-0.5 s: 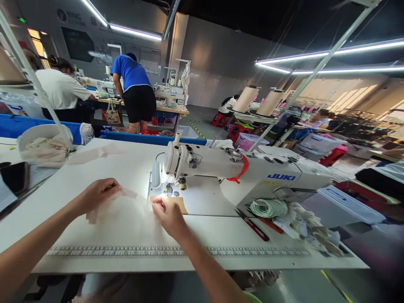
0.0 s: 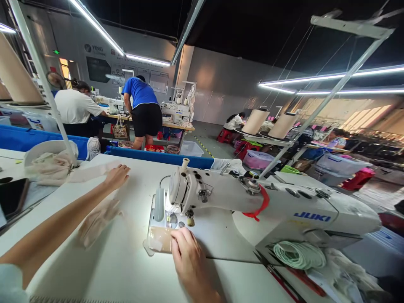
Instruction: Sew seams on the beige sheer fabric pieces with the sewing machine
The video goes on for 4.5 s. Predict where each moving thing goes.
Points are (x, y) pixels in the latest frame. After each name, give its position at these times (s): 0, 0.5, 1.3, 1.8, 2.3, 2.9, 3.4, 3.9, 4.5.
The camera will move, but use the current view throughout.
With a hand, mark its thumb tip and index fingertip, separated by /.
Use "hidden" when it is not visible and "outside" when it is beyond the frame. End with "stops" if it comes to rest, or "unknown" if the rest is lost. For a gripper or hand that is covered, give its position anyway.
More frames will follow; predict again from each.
long beige sheer fabric piece: (93, 173) (106, 178) (119, 271) (128, 272) (128, 274) (133, 268) (135, 262) (141, 264) (144, 264)
left hand: (126, 175)/(129, 173) (113, 161)/(116, 166) (147, 230)/(138, 234) (161, 235)/(155, 238) (159, 233)/(155, 236) (156, 230)/(154, 233) (153, 253)/(163, 248) (158, 239)/(163, 236) (161, 237)/(166, 234)
right hand: (179, 240)/(171, 241) (177, 241)/(169, 241) (160, 250)/(161, 239) (162, 251)/(165, 251) (172, 247)/(172, 254) (166, 246)/(166, 247) (166, 247)/(164, 243) (185, 236)/(178, 230) (181, 228)/(178, 227)

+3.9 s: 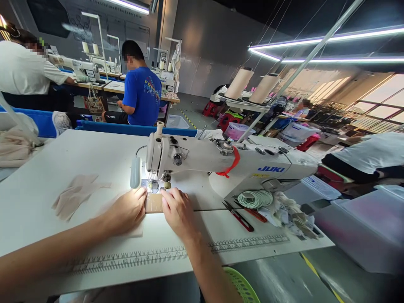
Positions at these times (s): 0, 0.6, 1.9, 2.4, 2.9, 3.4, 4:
crumpled beige sheer fabric piece: (76, 194) (76, 194) (76, 194) (21, 232) outside outside outside
long beige sheer fabric piece: (123, 224) (126, 224) (118, 215) (106, 302) (136, 294) (108, 296) outside
left hand: (142, 203)/(147, 200) (144, 201)/(150, 198) (127, 179)/(127, 181) (17, 257)/(3, 270) (53, 302)/outside outside outside
right hand: (167, 197)/(161, 194) (163, 191)/(161, 191) (142, 209)/(140, 205) outside (143, 277)/(143, 272) (128, 290)/(123, 274) outside

